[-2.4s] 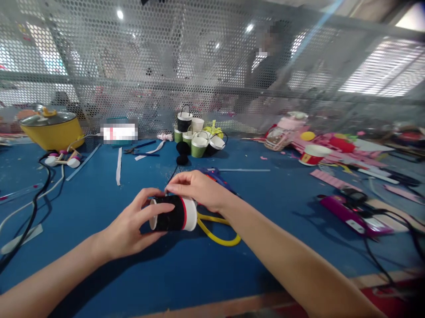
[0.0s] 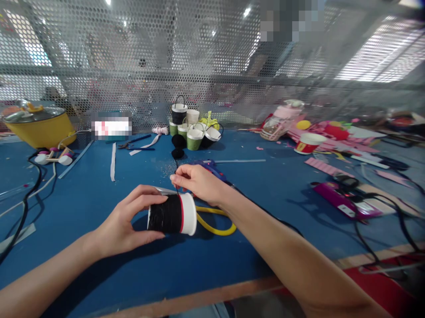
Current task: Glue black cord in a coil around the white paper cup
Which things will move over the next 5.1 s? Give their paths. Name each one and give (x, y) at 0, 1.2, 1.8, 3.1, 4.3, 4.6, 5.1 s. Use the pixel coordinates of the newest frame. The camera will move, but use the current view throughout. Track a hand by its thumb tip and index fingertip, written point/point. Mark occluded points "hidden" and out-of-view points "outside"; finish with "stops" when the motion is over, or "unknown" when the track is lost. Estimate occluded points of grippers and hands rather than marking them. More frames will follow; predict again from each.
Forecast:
white paper cup wrapped in black cord: (172, 214) (166, 205) (172, 216) (156, 193) (159, 197) stops
blue hot glue gun: (212, 169) (212, 169) (212, 169) (206, 183) (207, 183) stops
black cord: (177, 185) (171, 175) (169, 186) (169, 170) stops
left hand: (161, 230)/(168, 200) (163, 208)/(162, 191) (167, 225)/(175, 199) (154, 199)/(153, 181) (154, 206)/(160, 187) (153, 207)/(160, 188) (152, 207)/(162, 191)
right hand: (170, 178)/(176, 185) (167, 181)/(175, 187) (166, 171)/(170, 178) (201, 196)/(204, 203) (204, 193)/(199, 195) (206, 194)/(199, 196) (206, 193)/(207, 202)

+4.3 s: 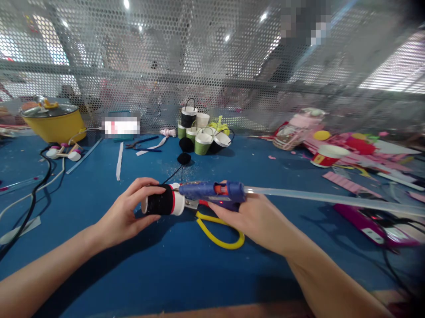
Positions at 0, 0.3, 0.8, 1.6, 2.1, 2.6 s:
blue hot glue gun: (216, 192) (217, 192) (218, 192) (218, 192) (215, 172) (210, 176)
right hand: (211, 202)/(205, 203) (213, 204)/(206, 204) (214, 203)/(214, 212) (213, 203)/(211, 209) (209, 186)/(217, 191) (210, 170)/(215, 180)

